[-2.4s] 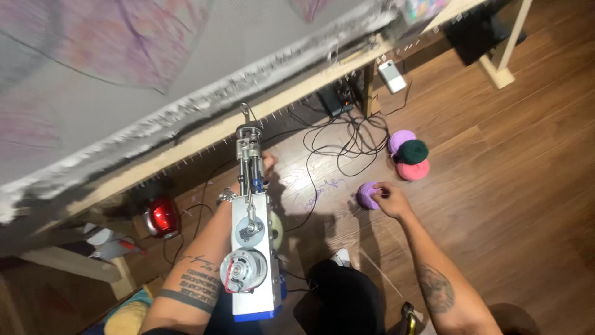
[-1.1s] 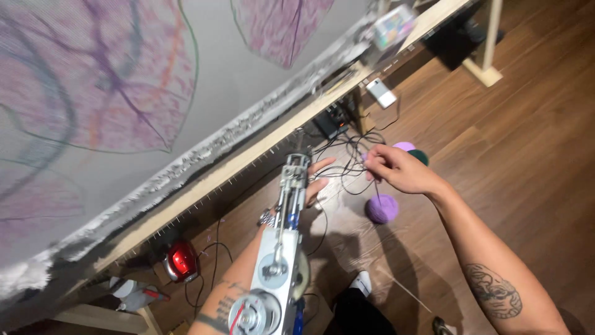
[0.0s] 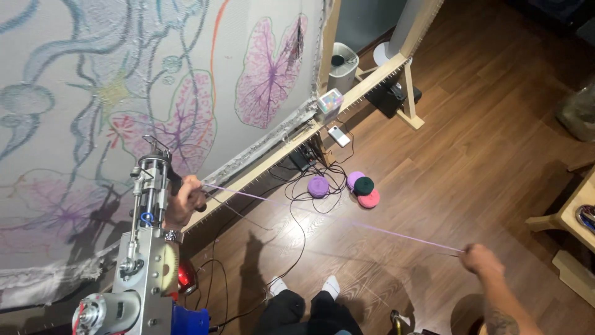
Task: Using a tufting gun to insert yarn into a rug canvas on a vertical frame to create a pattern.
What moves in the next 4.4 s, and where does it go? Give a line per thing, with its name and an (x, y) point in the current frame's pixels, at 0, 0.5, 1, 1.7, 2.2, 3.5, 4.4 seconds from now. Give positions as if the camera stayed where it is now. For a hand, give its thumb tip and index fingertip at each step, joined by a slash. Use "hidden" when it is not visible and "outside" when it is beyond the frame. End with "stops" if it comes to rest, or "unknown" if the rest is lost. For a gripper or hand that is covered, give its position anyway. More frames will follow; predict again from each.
tufting gun: (141, 251) (189, 231) (195, 241) (236, 251) (232, 256) (266, 244) (301, 228)
purple yarn strand: (344, 221) (403, 158) (429, 84) (259, 159) (289, 162) (269, 158) (302, 162)
left hand: (198, 182)/(193, 194) (208, 170)/(205, 176) (227, 160)/(219, 173) (244, 164)/(239, 176) (233, 170)/(233, 179) (252, 174)/(247, 183) (251, 182)/(251, 196)
right hand: (464, 255)/(467, 257) outside/(586, 21) unknown

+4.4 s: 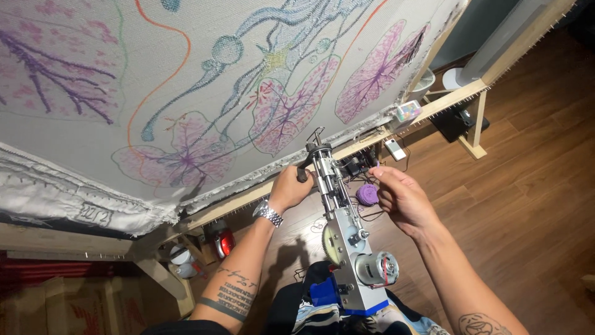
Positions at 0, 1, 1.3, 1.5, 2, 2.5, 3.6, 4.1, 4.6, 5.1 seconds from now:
purple yarn strand: (371, 171) (359, 169) (359, 169) (358, 168) (359, 167) (368, 162) (365, 172) (369, 171) (364, 161) (368, 154)
right hand: (378, 172)/(369, 169) (362, 174)/(352, 185) (365, 172)/(354, 181) (361, 170)/(351, 180) (360, 172)/(352, 171) (367, 163)/(359, 166) (367, 170)/(357, 181) (364, 174)/(373, 172) (370, 170)/(377, 152) (378, 153)/(363, 141)

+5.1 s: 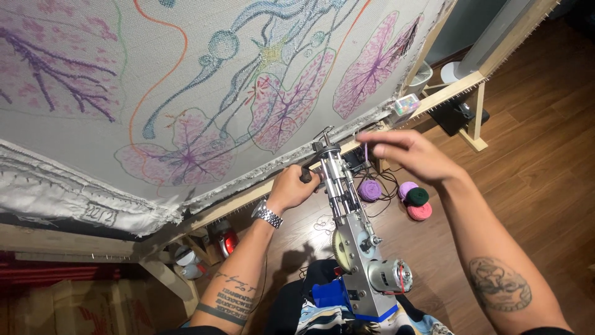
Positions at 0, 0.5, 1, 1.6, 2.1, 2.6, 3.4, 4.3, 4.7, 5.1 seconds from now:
tufting gun: (354, 238) (361, 246) (371, 249) (398, 222) (423, 195) (430, 191) (414, 188) (411, 186) stops
purple yarn strand: (365, 151) (361, 130) (362, 143) (389, 116) (395, 106) (395, 106) (369, 114) (361, 118) (357, 120) (356, 120)
wire threader with tassel: (406, 43) (406, 43) (406, 43) (406, 43) (406, 43) (406, 43) (403, 43) (366, 103) (361, 105) (356, 107)
left hand: (317, 179)/(315, 191) (330, 180)/(323, 186) (345, 182)/(337, 185) (372, 110)/(370, 141) (368, 101)/(369, 110) (365, 104)/(373, 111) (354, 112)/(361, 118) (343, 115)/(352, 122) stops
right hand: (375, 150)/(360, 139) (349, 92)/(341, 76) (341, 118)/(328, 108) (378, 83)/(355, 83) (387, 52)/(359, 94) (385, 57)/(360, 96) (418, 6)/outside (365, 111)/(359, 104) (361, 112)/(356, 106) (358, 116)/(352, 107)

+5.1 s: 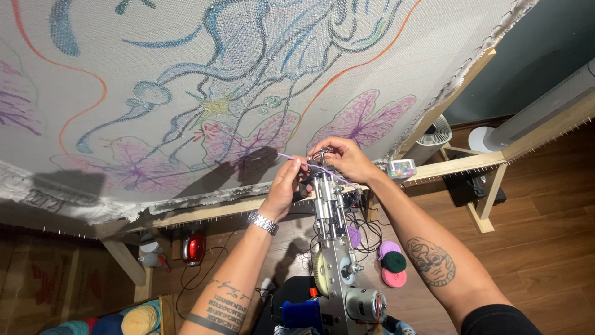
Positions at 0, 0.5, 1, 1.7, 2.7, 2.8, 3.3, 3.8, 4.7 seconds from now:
wire threader with tassel: (317, 154) (315, 154) (312, 153) (298, 146) (330, 162) (331, 163) (330, 172) (332, 171) (335, 172)
left hand: (296, 159)/(306, 167) (296, 160)/(305, 169) (294, 160)/(304, 168) (292, 158)/(301, 166) (283, 156)/(295, 163) stops
right hand: (320, 162)/(318, 152) (320, 161)/(317, 150) (316, 160)/(312, 149) (336, 150)/(309, 136) (339, 166)/(332, 154) (340, 168)/(333, 159) (336, 178)/(335, 176) (331, 168)/(330, 167) (331, 165)/(332, 165)

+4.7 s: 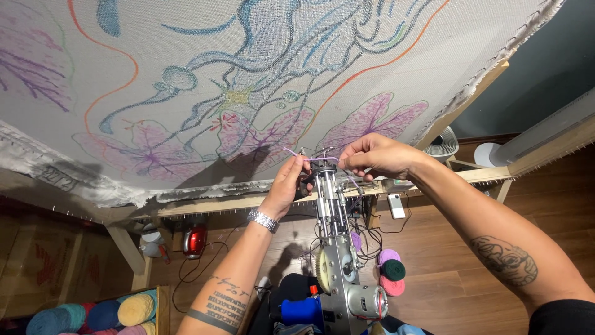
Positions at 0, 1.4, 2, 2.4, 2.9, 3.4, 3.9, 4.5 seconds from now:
purple yarn strand: (320, 159) (335, 156) (344, 163) (348, 163) (344, 156) (339, 160) (321, 163) (323, 166)
wire threader with tassel: (348, 174) (327, 135) (374, 147) (356, 161) (347, 152) (400, 153) (420, 116) (416, 129)
left hand: (298, 156)/(308, 167) (311, 163)/(313, 169) (306, 156)/(316, 157) (313, 153)/(321, 140) (318, 153)/(324, 155) (313, 157)/(319, 156) (296, 163)/(283, 145) (292, 161)/(297, 152)
right hand: (344, 168)/(345, 167) (332, 136)/(327, 126) (375, 148)/(378, 138) (354, 164)/(350, 164) (344, 155)/(343, 145) (417, 109)/(418, 109) (424, 87)/(426, 80) (443, 75)/(444, 75)

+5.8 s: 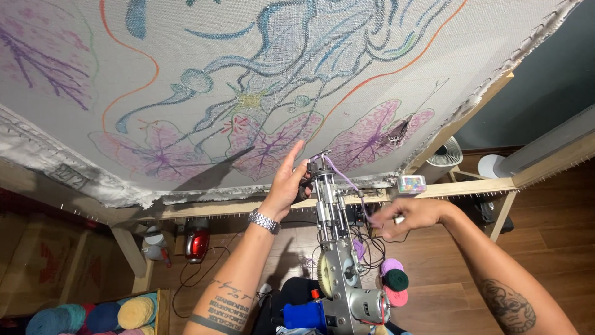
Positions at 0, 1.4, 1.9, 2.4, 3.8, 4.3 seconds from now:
purple yarn strand: (344, 178) (348, 181) (339, 170) (332, 161) (331, 166) (337, 174)
left hand: (305, 161)/(298, 141) (302, 160)/(309, 149) (305, 160)/(313, 151) (304, 159)/(313, 152) (301, 161)/(310, 153) (296, 161)/(305, 153)
right hand: (384, 237)/(378, 234) (389, 244)/(383, 243) (329, 162)/(330, 162) (333, 159)/(332, 159) (354, 165)/(336, 167) (363, 208)/(348, 200)

